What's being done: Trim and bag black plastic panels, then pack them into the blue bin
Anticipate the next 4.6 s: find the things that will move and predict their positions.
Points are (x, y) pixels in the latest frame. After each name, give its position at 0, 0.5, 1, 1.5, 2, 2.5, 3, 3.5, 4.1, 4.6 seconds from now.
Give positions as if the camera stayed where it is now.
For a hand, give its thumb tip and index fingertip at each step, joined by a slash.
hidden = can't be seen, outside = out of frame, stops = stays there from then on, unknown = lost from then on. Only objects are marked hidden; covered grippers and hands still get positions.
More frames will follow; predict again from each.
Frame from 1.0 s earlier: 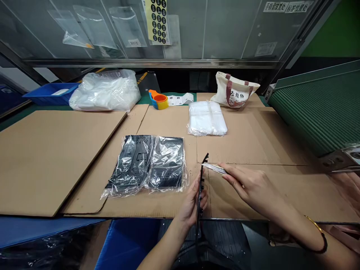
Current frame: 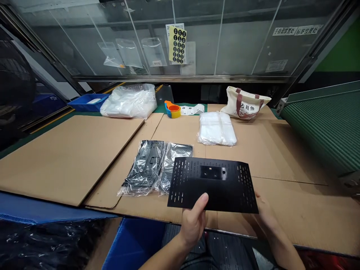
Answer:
black plastic panel: (213, 184) (233, 197) (233, 190) (238, 189) (230, 192) (223, 191) (220, 185) (222, 182) (228, 185) (245, 159)
left hand: (206, 193)/(201, 177) (193, 192)/(201, 186) (185, 175)/(201, 178) (189, 171)/(206, 172) (184, 170)/(190, 164) (177, 183)/(177, 164) (182, 190)/(168, 171) (186, 193)/(172, 174) (194, 197)/(179, 174) (199, 147)/(201, 135)
right hand: (254, 187)/(239, 187) (272, 188)/(261, 185) (283, 186)/(256, 183) (296, 189)/(258, 180) (292, 199)/(251, 193) (255, 201)/(264, 181) (245, 200)/(286, 181) (242, 194)/(272, 171) (247, 192)/(260, 170) (255, 182)/(252, 179)

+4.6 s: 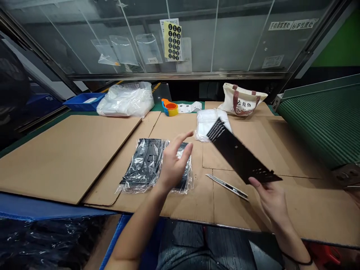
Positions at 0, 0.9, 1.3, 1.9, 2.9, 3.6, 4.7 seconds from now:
black plastic panel: (241, 155) (255, 147) (255, 147) (253, 147) (231, 152) (221, 180) (231, 173)
clear plastic bag: hidden hidden hidden hidden (209, 127) (205, 142) (213, 141)
left hand: (194, 143)/(196, 131) (213, 138)/(211, 135) (210, 141)/(208, 137) (211, 133)/(209, 130) (211, 119)/(209, 118) (205, 135)/(201, 141) (205, 147)/(214, 140)
right hand: (249, 177)/(247, 174) (256, 167)/(255, 166) (255, 167)/(254, 166) (253, 168)/(252, 167) (236, 170)/(235, 177) (245, 192)/(238, 191) (236, 197)/(239, 203)

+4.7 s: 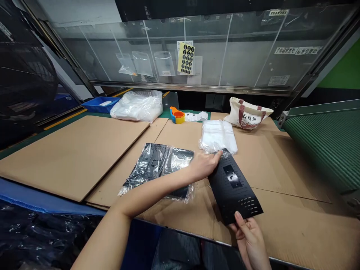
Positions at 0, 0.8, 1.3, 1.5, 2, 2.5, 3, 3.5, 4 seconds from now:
black plastic panel: (233, 186) (232, 184) (225, 181) (229, 177) (218, 173) (209, 170) (182, 191) (147, 160) (148, 167)
clear plastic bag: (217, 152) (218, 155) (217, 159) (221, 160) (216, 172) (213, 169) (185, 190) (147, 162) (148, 168)
left hand: (209, 157)/(218, 151) (221, 167)/(228, 158) (221, 174)/(228, 166) (221, 178)/(229, 169) (232, 206)/(244, 194) (207, 198)/(215, 197) (186, 172)/(202, 169) (130, 151)/(130, 153) (149, 159)/(140, 151)
right hand: (238, 212)/(241, 219) (232, 216)/(236, 221) (227, 212)/(230, 217) (227, 210)/(227, 212) (220, 201)/(222, 203) (221, 202)/(218, 189) (201, 232)/(192, 240) (202, 230)/(196, 214) (205, 227)/(199, 214)

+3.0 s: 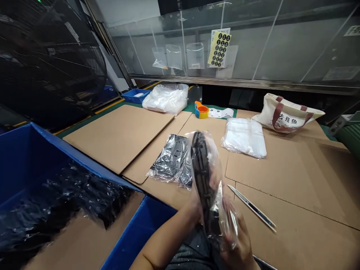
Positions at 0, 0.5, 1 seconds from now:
black plastic panel: (205, 184) (172, 148) (172, 155)
clear plastic bag: (209, 184) (172, 150) (172, 156)
left hand: (211, 167)/(226, 167) (160, 138)/(159, 140) (175, 148)/(167, 139)
right hand: (220, 228)/(216, 233) (220, 226)/(216, 209) (223, 223)/(218, 210)

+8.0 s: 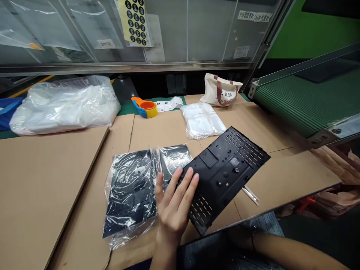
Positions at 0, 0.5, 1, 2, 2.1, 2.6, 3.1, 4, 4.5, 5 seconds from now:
black plastic panel: (220, 175) (218, 172) (222, 176) (250, 184) (249, 165) (277, 147) (266, 142) (231, 141) (247, 132) (251, 134)
clear plastic bag: hidden hidden hidden hidden hidden hidden hidden (200, 121) (194, 117) (185, 115)
left hand: (187, 195)/(198, 177) (185, 193)/(193, 176) (182, 195)/(190, 181) (203, 168)/(205, 158) (204, 159)/(202, 157) (205, 131)/(204, 129) (204, 127)/(200, 125) (198, 109)/(197, 111) (189, 110)/(189, 114) (179, 103)/(180, 105)

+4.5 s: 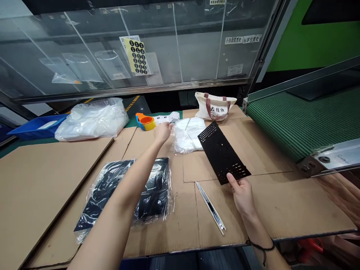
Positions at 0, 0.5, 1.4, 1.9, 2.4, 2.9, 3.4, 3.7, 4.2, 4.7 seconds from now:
black plastic panel: (222, 152) (226, 155) (207, 174) (210, 175) (217, 174) (221, 166) (197, 166) (181, 166) (149, 185) (150, 187)
clear plastic bag: (179, 133) (167, 132) (187, 149) (197, 143) (211, 146) (217, 154) (192, 172) (186, 172) (149, 188) (151, 190)
left hand: (175, 127)/(174, 130) (162, 122)/(163, 123) (191, 140)/(188, 148) (193, 150)/(199, 141) (206, 163)/(217, 149) (206, 176)/(216, 159) (209, 200)/(222, 182) (182, 206)/(185, 208) (142, 235)/(142, 253) (144, 216)/(149, 200)
right hand: (227, 173)/(224, 171) (232, 174)/(229, 170) (222, 188)/(223, 186) (216, 196)/(213, 194) (219, 198)/(220, 197) (216, 193)/(214, 191) unknown

